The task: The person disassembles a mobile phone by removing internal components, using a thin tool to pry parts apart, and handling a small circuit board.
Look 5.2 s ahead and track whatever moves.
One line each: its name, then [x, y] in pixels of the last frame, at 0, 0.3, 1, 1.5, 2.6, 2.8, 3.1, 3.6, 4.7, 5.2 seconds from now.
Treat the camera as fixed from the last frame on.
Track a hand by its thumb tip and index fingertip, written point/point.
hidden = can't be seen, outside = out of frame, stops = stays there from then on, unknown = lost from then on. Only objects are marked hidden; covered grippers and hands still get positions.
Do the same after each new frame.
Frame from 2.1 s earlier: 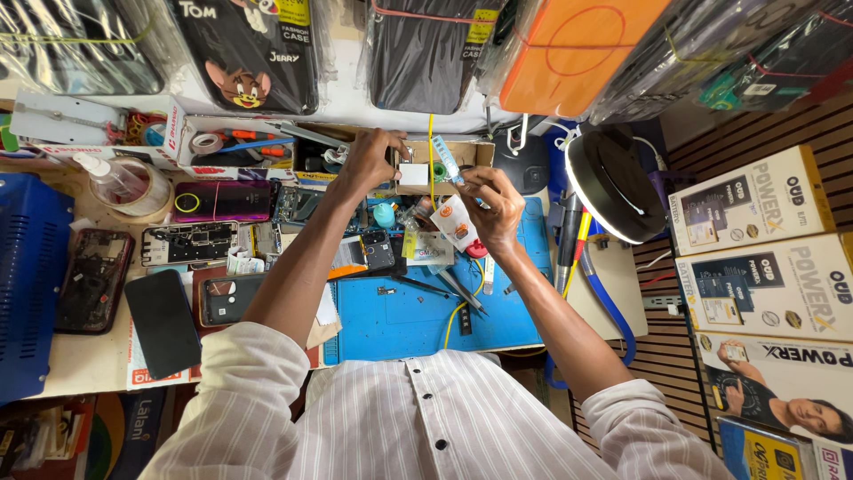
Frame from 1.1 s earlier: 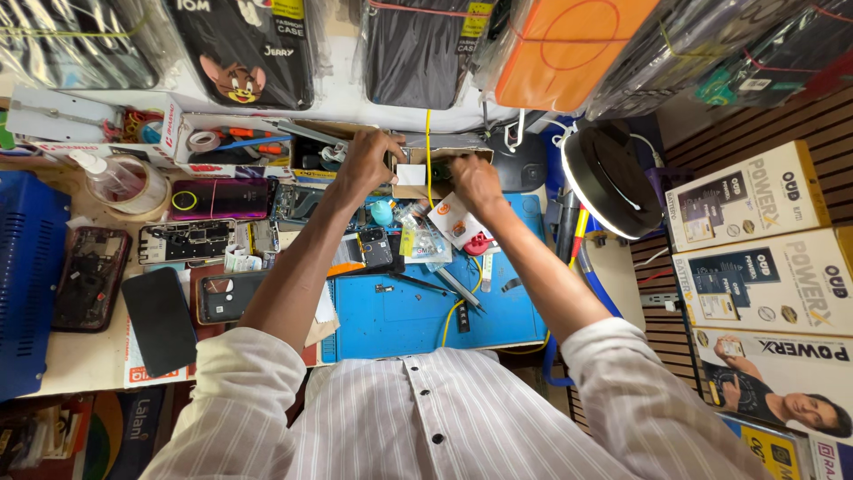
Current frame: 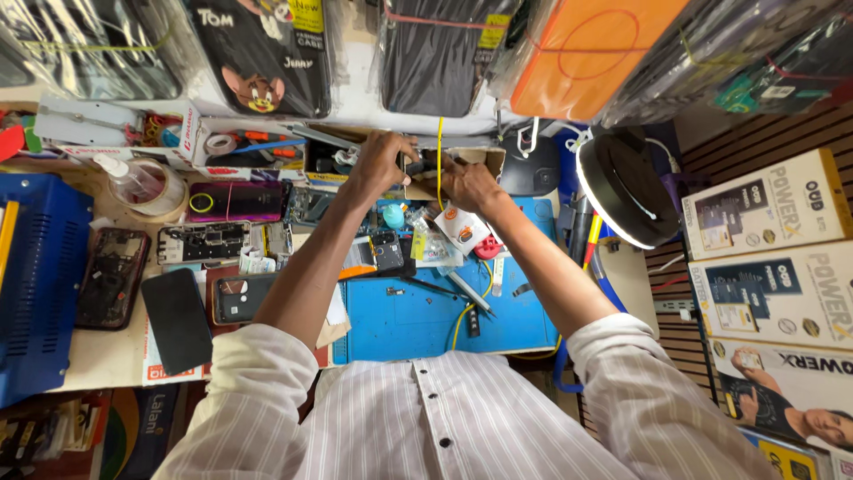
small clear packet of connectors: hidden hidden hidden hidden hidden hidden hidden hidden [466, 175] [464, 230]
small black phone part: hidden hidden hidden hidden [448, 173] [472, 209] [467, 211] [467, 211] hidden hidden
right hand: [448, 185]/[446, 181] [463, 192]/[474, 184] [433, 201]/[431, 169] [429, 175]/[434, 164] [464, 178]/[462, 170] [472, 184]/[470, 178] [461, 193]/[461, 185] [462, 169]/[457, 157] [477, 183]/[501, 171] [462, 206]/[466, 191]

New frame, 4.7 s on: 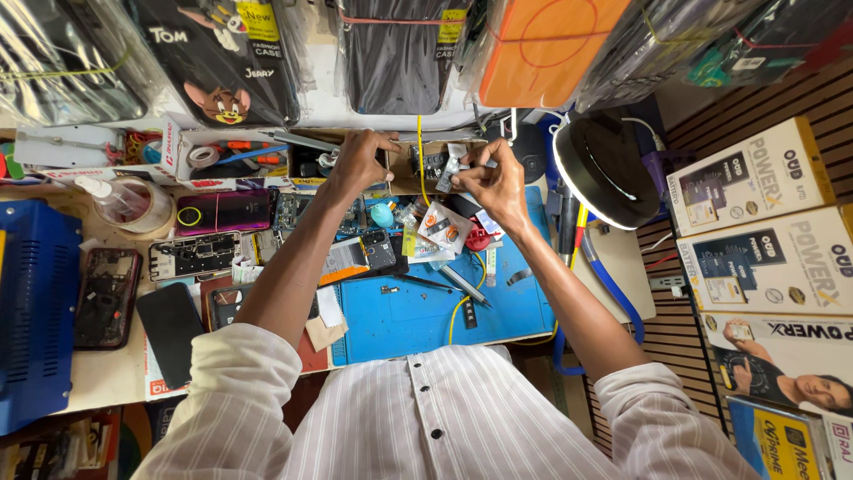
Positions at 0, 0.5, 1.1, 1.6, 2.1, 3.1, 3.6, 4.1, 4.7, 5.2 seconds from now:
long black component strip: hidden hidden hidden hidden hidden hidden hidden [436, 159] [442, 154] [416, 230]
small clear packet of connectors: [450, 169] [453, 225] [455, 227] [455, 227] [455, 227] [455, 227] [455, 227] [455, 227] [455, 227] hidden
right hand: [461, 176]/[484, 162] [448, 201]/[451, 186] [431, 172]/[431, 156] [440, 168]/[436, 165] [438, 184]/[437, 180] [449, 166]/[449, 171] [458, 165]/[457, 151] [453, 147]/[449, 148] [455, 175]/[454, 154] [450, 196]/[448, 192]

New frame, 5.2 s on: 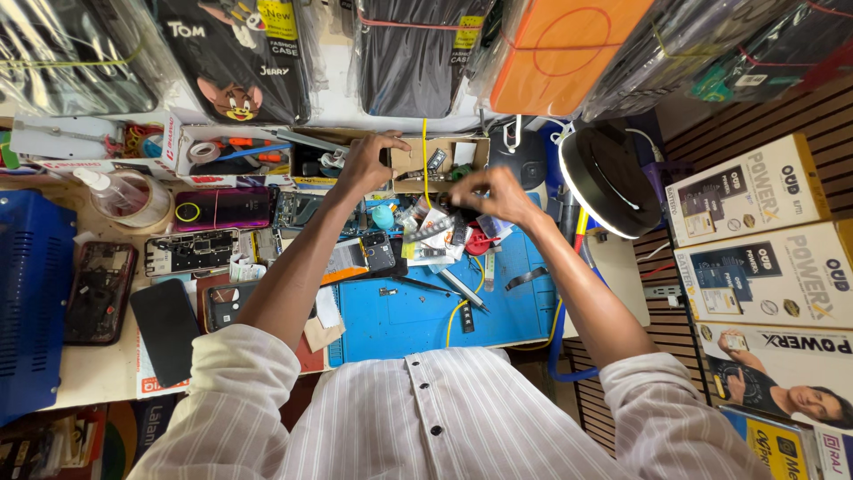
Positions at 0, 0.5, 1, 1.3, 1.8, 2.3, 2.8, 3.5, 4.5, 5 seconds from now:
right hand: [455, 200]/[454, 196] [441, 168]/[442, 167] [466, 167]/[460, 160] [463, 206]/[457, 195] [438, 169]/[447, 163] [455, 201]/[436, 190] [429, 179]/[418, 166] [431, 187]/[422, 175] [433, 196]/[428, 189] [440, 190]/[437, 174]

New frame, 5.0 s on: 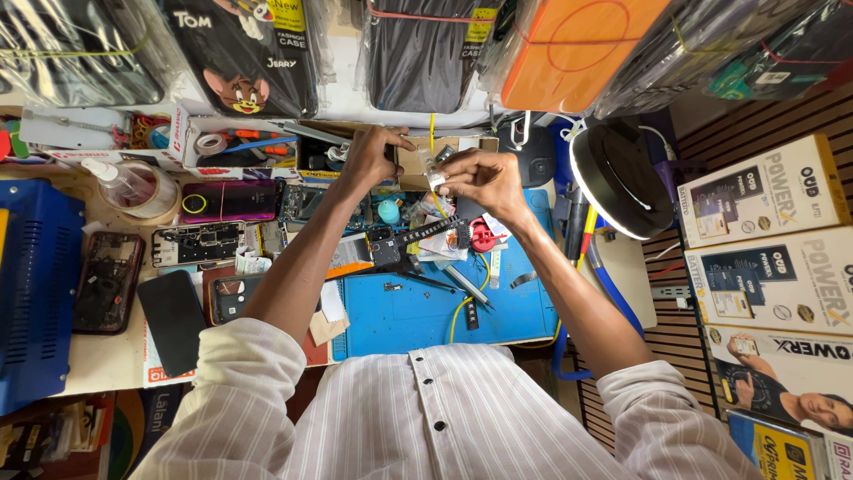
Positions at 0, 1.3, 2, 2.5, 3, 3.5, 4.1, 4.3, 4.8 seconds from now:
small white square piece: [468, 144] [468, 144] [468, 144] [468, 144] [468, 144] [468, 144] [468, 144] [470, 152] [473, 166]
right hand: [448, 186]/[445, 169] [450, 176]/[452, 157] [481, 157]/[474, 146] [456, 169]/[458, 165] [454, 177]/[454, 173] [471, 180]/[456, 173] [486, 173]/[485, 160] [464, 160]/[461, 154] [481, 172]/[474, 159]

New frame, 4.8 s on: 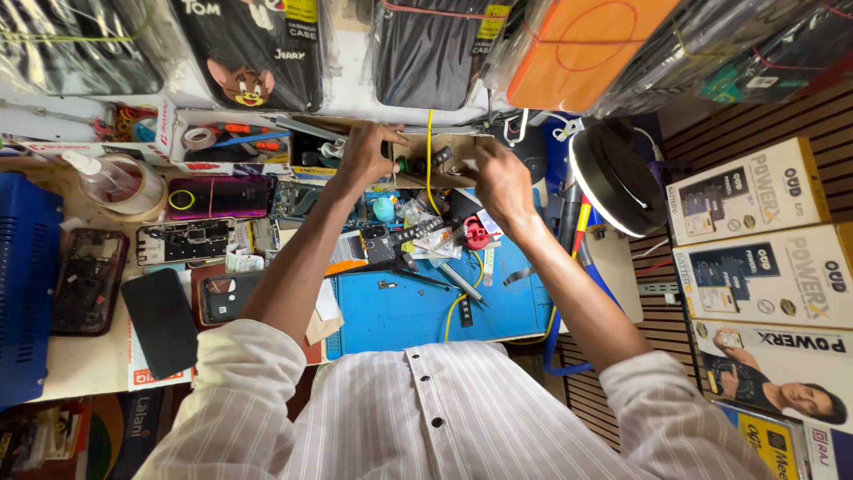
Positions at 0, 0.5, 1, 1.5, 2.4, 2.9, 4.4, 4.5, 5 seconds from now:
small white square piece: [469, 165] [456, 216] stops
right hand: [477, 171]/[470, 158] [475, 172]/[471, 170] [438, 162]/[444, 155] [432, 176]/[438, 149] [473, 205]/[462, 197] [449, 171]/[439, 154] [482, 158]/[471, 149] [468, 159]/[460, 157] [421, 194]/[424, 192]

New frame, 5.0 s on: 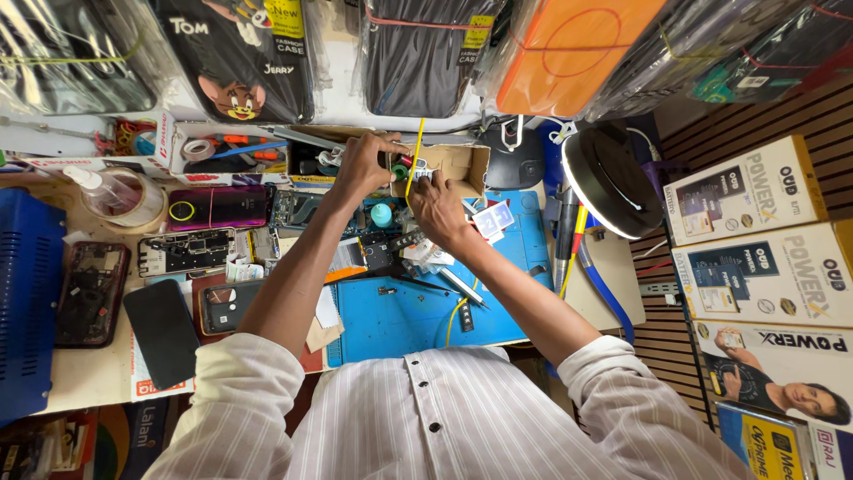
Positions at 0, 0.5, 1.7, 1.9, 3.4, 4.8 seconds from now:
right hand: [417, 200]/[421, 198] [438, 177]/[446, 171] [422, 188]/[408, 164] [420, 183]/[432, 163] [440, 185]/[429, 176] [432, 185]/[444, 185]

